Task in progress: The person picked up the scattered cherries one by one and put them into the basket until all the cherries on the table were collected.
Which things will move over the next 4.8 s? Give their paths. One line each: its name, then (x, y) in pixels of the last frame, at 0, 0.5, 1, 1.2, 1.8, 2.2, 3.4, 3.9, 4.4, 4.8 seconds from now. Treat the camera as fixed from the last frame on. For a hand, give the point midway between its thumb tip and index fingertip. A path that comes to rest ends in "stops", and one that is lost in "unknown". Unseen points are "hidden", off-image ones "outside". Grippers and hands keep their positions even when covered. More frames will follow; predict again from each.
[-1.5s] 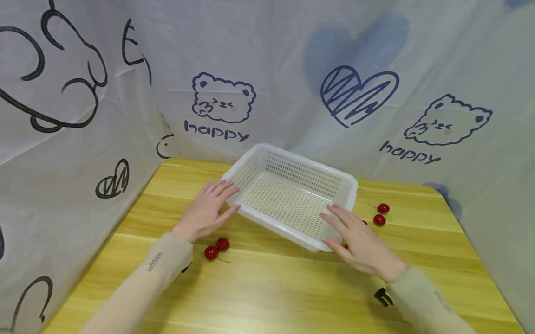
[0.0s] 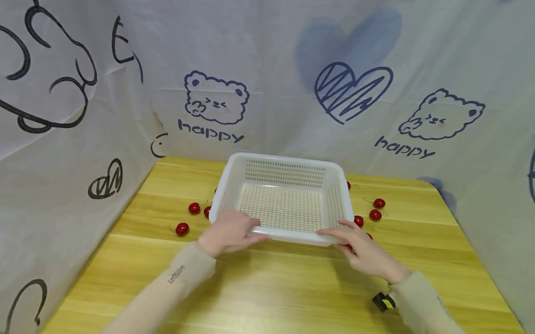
red cherry: (362, 250) (362, 250) (362, 250) (362, 250) (365, 248) (367, 246) (379, 231) (383, 229) (389, 222) (387, 213)
right hand: (323, 235) (354, 208) (363, 221) (359, 232) (358, 234) (359, 233) (367, 226) (369, 220) (376, 214) (373, 205)

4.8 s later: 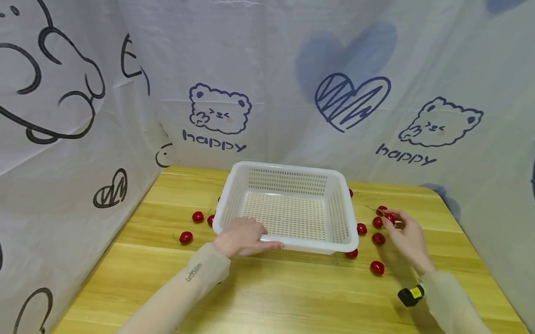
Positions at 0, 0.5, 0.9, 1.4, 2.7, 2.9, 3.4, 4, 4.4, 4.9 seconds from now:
red cherry: (389, 219) (371, 200) (350, 176) (319, 159) (318, 218) stops
right hand: (375, 211) (359, 194) (340, 173) (311, 159) (300, 186) (300, 184) (313, 173) (356, 179) (374, 203) (373, 218)

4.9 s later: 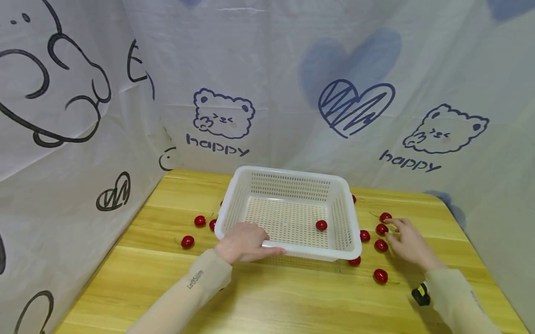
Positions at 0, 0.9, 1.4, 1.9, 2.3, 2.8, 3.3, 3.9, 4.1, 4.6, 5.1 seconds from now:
red cherry: (382, 229) (380, 231) (380, 232) (380, 233) (381, 230) (381, 221) (378, 213) (374, 200) (368, 195) (351, 179) (327, 169)
right hand: (376, 224) (364, 226) (364, 228) (365, 229) (366, 227) (367, 219) (366, 211) (362, 197) (357, 193) (338, 178) (316, 167)

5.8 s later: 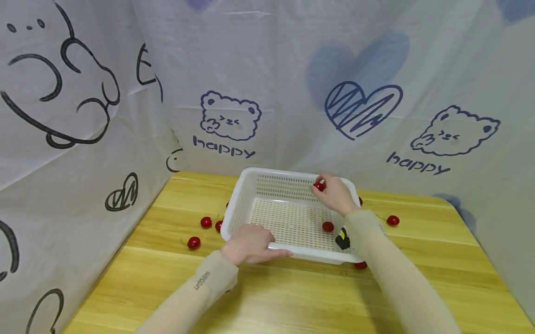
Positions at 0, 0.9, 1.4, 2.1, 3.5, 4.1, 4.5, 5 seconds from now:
red cherry: (319, 186) (325, 217) stops
right hand: (309, 186) (319, 207) (314, 197) (329, 190) (366, 230) (371, 242) (371, 246) (372, 251)

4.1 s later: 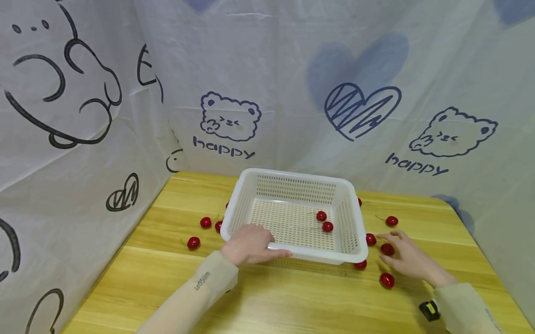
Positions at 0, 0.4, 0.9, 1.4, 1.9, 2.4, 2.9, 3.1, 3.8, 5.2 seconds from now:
red cherry: (387, 250) (387, 250) (389, 253) (390, 254) (391, 252) (390, 244) (387, 234) (386, 230) (375, 210) (326, 183)
right hand: (370, 242) (370, 246) (371, 251) (371, 251) (374, 248) (375, 241) (372, 229) (371, 226) (360, 206) (313, 182)

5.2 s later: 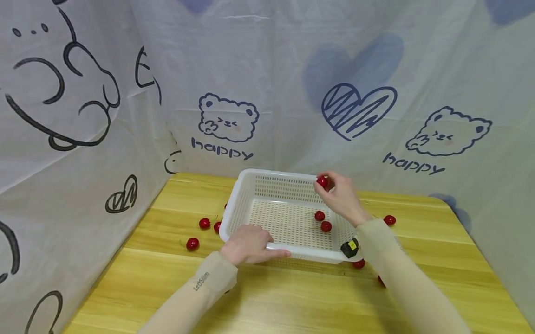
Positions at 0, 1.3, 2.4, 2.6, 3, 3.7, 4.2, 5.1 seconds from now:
red cherry: (324, 182) (322, 193) (322, 201) (323, 202) (319, 208) stops
right hand: (311, 181) (312, 193) (314, 200) (314, 199) (314, 193) (329, 186) (349, 192) (367, 231)

